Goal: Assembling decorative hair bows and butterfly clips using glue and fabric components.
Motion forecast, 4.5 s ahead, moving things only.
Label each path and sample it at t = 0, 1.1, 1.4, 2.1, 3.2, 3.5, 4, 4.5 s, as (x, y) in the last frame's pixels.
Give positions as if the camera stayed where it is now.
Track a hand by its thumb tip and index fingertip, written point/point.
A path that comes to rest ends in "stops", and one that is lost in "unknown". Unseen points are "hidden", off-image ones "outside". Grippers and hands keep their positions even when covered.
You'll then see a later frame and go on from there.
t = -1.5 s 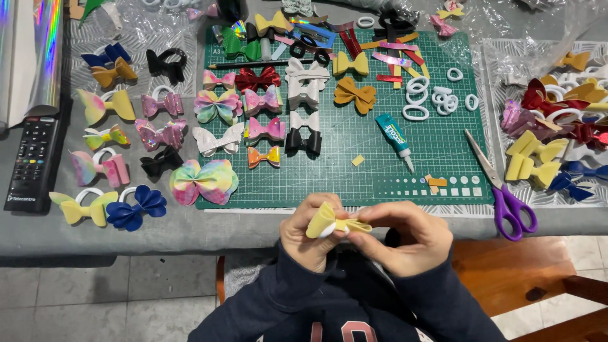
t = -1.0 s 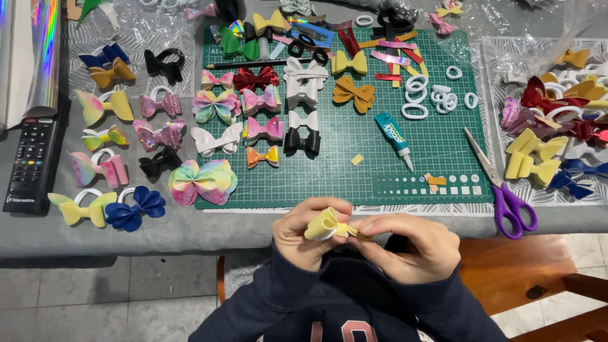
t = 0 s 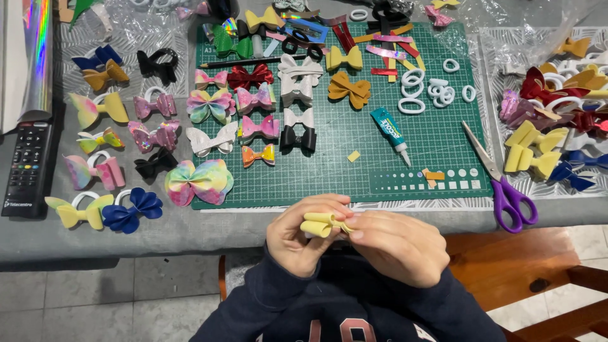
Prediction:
yellow bow with white elastic: (326, 225) (321, 215) (321, 214) (319, 215) (315, 207) (317, 211) stops
left hand: (341, 227)/(338, 214) (327, 218)/(330, 209) (328, 218)/(332, 209) (327, 220)/(332, 209) (319, 211)/(323, 204) (322, 215)/(327, 207) stops
right hand: (346, 227)/(360, 225) (365, 193)/(371, 181) (340, 228)/(352, 220) (340, 220)/(361, 240) (343, 265)/(343, 252) (375, 227)/(370, 237) (355, 215)/(358, 229) (359, 209)/(358, 227)

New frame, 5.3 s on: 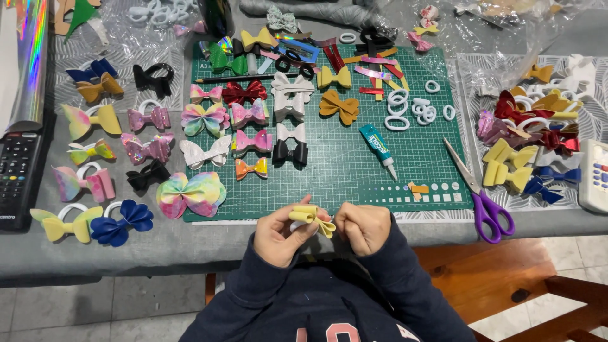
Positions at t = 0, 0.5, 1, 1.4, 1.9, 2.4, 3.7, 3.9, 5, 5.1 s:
right hand: (349, 218)/(344, 227) (344, 218)/(344, 225) (330, 216)/(327, 212) (334, 213)/(331, 211) (347, 221)/(344, 230) (348, 225)/(349, 235) (351, 214)/(348, 225) (342, 213)/(339, 221) (334, 214)/(340, 222) (334, 215)/(340, 222)

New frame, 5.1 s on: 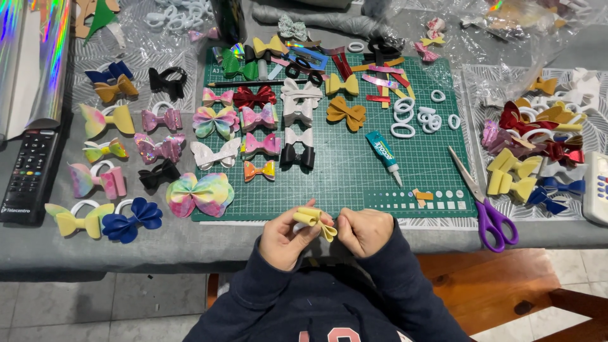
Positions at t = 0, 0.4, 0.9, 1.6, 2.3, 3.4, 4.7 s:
yellow bow with white elastic: (314, 220) (315, 220) (315, 221) (314, 220) (314, 221) (309, 230) (306, 231)
white butterfly cutout: (216, 154) (216, 154) (216, 154) (216, 154) (216, 154) (216, 154) (319, 192)
white fabric strip: (221, 154) (221, 154) (221, 154) (221, 154) (221, 154) (221, 154) (324, 192)
left hand: (319, 227)/(324, 220) (319, 227)/(324, 220) (319, 227)/(324, 219) (318, 227)/(324, 219) (318, 228)/(324, 219) (313, 236)/(319, 228) (310, 236)/(316, 228)
right hand: (339, 218)/(345, 225) (340, 218)/(345, 225) (341, 217)/(345, 224) (340, 217)/(345, 225) (339, 217)/(345, 226) (244, 164)/(243, 142) (335, 204)/(332, 187)

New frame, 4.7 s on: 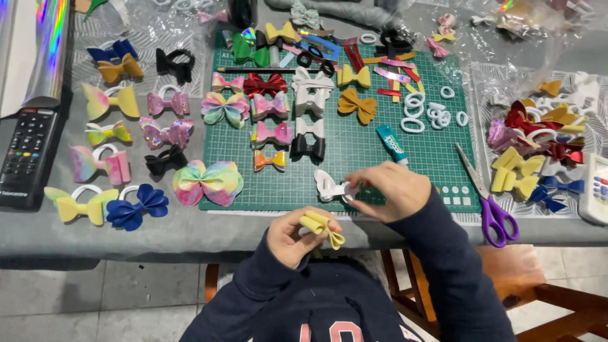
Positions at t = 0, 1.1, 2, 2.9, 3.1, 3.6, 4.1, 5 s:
yellow bow with white elastic: (321, 228) (323, 227) (319, 226) (294, 218) (295, 218) (301, 217) (322, 217) (325, 221)
white butterfly cutout: (334, 189) (349, 193) (341, 192) (349, 198) (353, 196) stops
white fabric strip: (340, 189) (369, 170) (368, 162) stops
left hand: (325, 233)/(331, 225) (329, 232)/(334, 225) (323, 231)/(329, 224) (297, 223)/(302, 215) (299, 222)/(303, 214) (306, 223)/(310, 215) (325, 222)/(329, 215) (329, 225)/(334, 218)
right hand: (351, 201)/(350, 184) (387, 181)/(393, 168) (339, 215)/(342, 182) (374, 213)/(377, 186) (373, 206)/(380, 186) (356, 203)/(360, 196) (375, 215)/(383, 209) (378, 206)/(374, 219)

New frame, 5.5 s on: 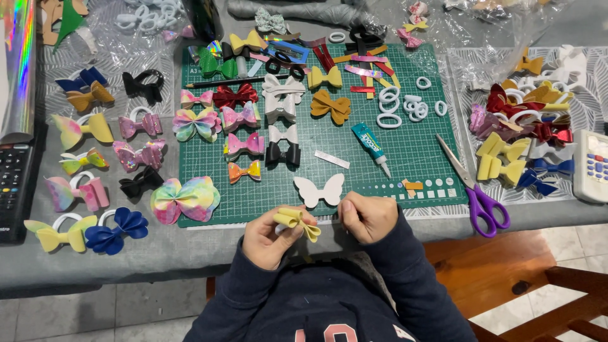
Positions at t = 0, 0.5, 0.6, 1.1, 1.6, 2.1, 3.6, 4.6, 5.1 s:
small white hair elastic: (410, 106) (410, 106) (410, 106) (410, 106) (410, 106) (410, 106) (412, 100) (358, 181) (358, 181)
right hand: (344, 202)/(344, 215) (343, 203)/(342, 215) (343, 203)/(342, 215) (343, 202)/(342, 216) (343, 202)/(342, 216) (347, 201)/(346, 214) (407, 105)/(416, 103) (371, 209)/(384, 208) (329, 229)/(350, 238)

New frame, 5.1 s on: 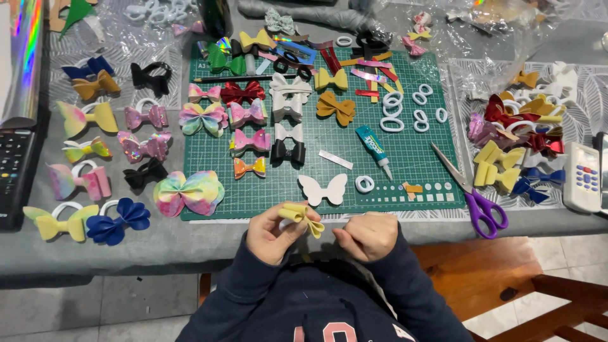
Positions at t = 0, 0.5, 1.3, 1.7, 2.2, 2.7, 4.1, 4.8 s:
yellow bow with white elastic: (301, 218) (301, 216) (300, 217) (300, 215) (300, 215) (300, 214) (303, 235) (296, 239)
left hand: (304, 223)/(309, 214) (304, 223)/(308, 212) (303, 222)/(308, 209) (301, 223)/(305, 206) (301, 221)/(306, 207) (302, 221)/(307, 207) (312, 242)/(313, 228) (303, 243)/(306, 233)
right hand: (335, 229)/(354, 239) (331, 227)/(351, 237) (329, 227)/(347, 235) (329, 226)/(348, 235) (329, 227)/(347, 235) (330, 226)/(349, 236) (320, 243)/(329, 230) (312, 249)/(321, 235)

